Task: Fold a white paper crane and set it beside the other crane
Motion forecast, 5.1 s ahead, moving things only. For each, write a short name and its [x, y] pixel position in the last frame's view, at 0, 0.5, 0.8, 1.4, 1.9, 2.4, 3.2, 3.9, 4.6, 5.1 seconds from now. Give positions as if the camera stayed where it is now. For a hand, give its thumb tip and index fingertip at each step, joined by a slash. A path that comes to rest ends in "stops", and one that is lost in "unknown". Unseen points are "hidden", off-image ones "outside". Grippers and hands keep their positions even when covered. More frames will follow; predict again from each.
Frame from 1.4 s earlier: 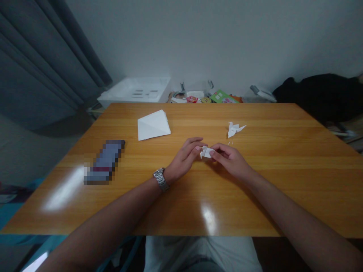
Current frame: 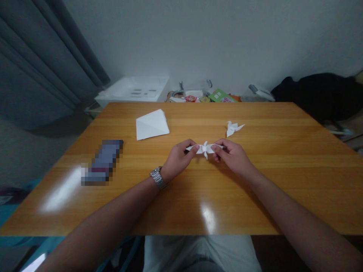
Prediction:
white paper crane: [205, 149] [205, 149] [205, 149] [203, 148] [202, 148] [204, 155] [222, 134] stops
left hand: [199, 146]/[197, 152] [199, 146]/[197, 152] [199, 146]/[196, 152] [197, 145]/[194, 151] [196, 144]/[194, 141] [197, 147]/[198, 137] [195, 149]/[196, 145] [196, 150]/[196, 146] [171, 133]/[172, 130] [158, 136]/[159, 131]
right hand: [212, 146]/[213, 151] [213, 146]/[214, 150] [213, 146]/[214, 150] [211, 148]/[212, 152] [208, 153]/[209, 155] [211, 154]/[209, 154] [228, 133]/[229, 133] [209, 149]/[211, 151] [205, 155]/[206, 158] [206, 154]/[206, 158]

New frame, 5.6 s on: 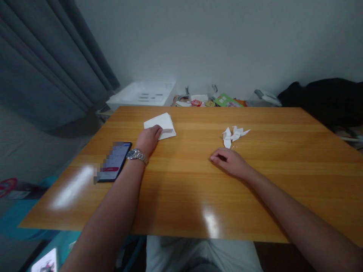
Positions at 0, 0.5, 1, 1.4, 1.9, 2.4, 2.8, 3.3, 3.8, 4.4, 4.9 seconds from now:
white paper sheet with punched holes: [159, 123] [159, 122] [160, 122] [176, 125] [200, 150] [202, 156] [203, 159] stops
left hand: [162, 129]/[161, 133] [161, 131]/[160, 132] [163, 132]/[162, 134] [179, 133]/[178, 134] [204, 163]/[206, 161] [203, 158]/[199, 143] [203, 161]/[199, 147] [203, 162]/[199, 146] [192, 152]/[192, 140] [202, 167]/[201, 146] [191, 151]/[196, 141]
right hand: [212, 158]/[212, 161] [211, 158]/[212, 162] [211, 158]/[212, 162] [214, 153]/[215, 157] [215, 151]/[211, 146] [210, 161]/[205, 148] [206, 160]/[203, 145] [208, 159]/[207, 144] stops

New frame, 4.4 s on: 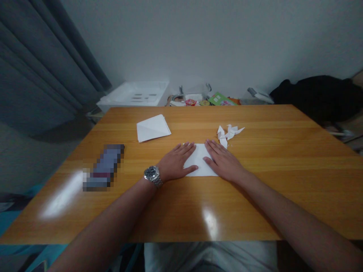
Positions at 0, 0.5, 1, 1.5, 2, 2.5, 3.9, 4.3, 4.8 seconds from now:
left hand: [198, 168]/[197, 147] [187, 152]/[191, 142] [185, 142]/[183, 144] [196, 173]/[198, 152] [198, 175]/[199, 153] [195, 164]/[195, 162] [194, 159]/[194, 150] [192, 150]/[196, 148] [196, 152]/[199, 148]
right hand: [205, 158]/[205, 143] [205, 161]/[203, 145] [206, 161]/[204, 145] [207, 160]/[204, 147] [209, 177]/[202, 163] [209, 174]/[203, 163] [206, 158]/[206, 149] [207, 157]/[208, 146] [208, 156]/[208, 153]

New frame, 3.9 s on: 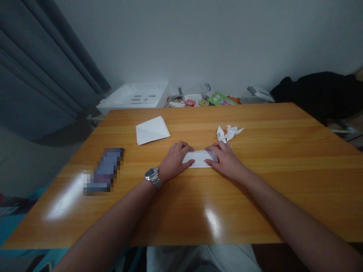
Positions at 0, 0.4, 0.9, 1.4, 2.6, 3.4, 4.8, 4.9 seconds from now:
white paper sheet with punched holes: [200, 159] [201, 157] [204, 161] [206, 159] [207, 159] [207, 159] [207, 164] [208, 166]
left hand: [194, 161]/[194, 152] [192, 152]/[196, 149] [196, 153]/[199, 150] [196, 153]/[196, 148] [196, 153]/[198, 147] [197, 153]/[197, 149] [197, 155]/[198, 151] [198, 157]/[200, 153]
right hand: [207, 159]/[206, 151] [207, 159]/[208, 147] [208, 157]/[208, 154] [210, 154]/[211, 153] [211, 154]/[212, 154] [211, 154]/[212, 155] [209, 160]/[209, 160] [209, 161]/[207, 161]

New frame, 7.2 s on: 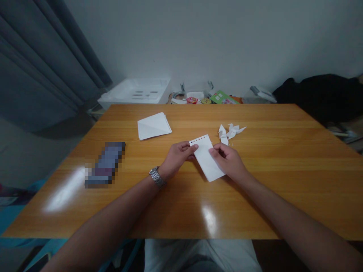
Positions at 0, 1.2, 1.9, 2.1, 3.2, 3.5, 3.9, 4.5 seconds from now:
left hand: [199, 146]/[199, 148] [195, 142]/[195, 148] [195, 141]/[197, 145] [194, 140]/[197, 142] [202, 148]/[201, 153] [202, 149]/[199, 155] [203, 150]/[202, 155] [203, 150]/[203, 157]

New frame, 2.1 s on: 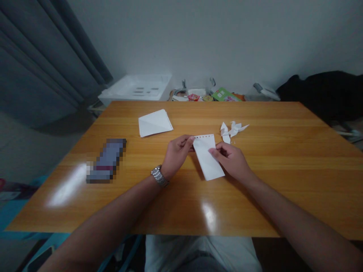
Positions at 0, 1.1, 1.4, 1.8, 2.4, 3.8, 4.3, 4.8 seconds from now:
white paper sheet with punched holes: [208, 156] [210, 153] [210, 154] [212, 151] [212, 150] [215, 145] [219, 141] [214, 146]
left hand: [195, 137]/[199, 139] [203, 146]/[202, 151] [203, 146]/[200, 153] [204, 148]/[203, 152] [205, 148]/[204, 155] [210, 157]/[205, 163] [208, 163]/[205, 160] [198, 150]/[199, 145]
right hand: [211, 150]/[213, 156] [214, 147]/[217, 153] [213, 148]/[216, 153] [215, 146]/[217, 152] [216, 145]/[219, 151] [221, 141]/[224, 148] [225, 138]/[226, 144] [219, 142]/[221, 147]

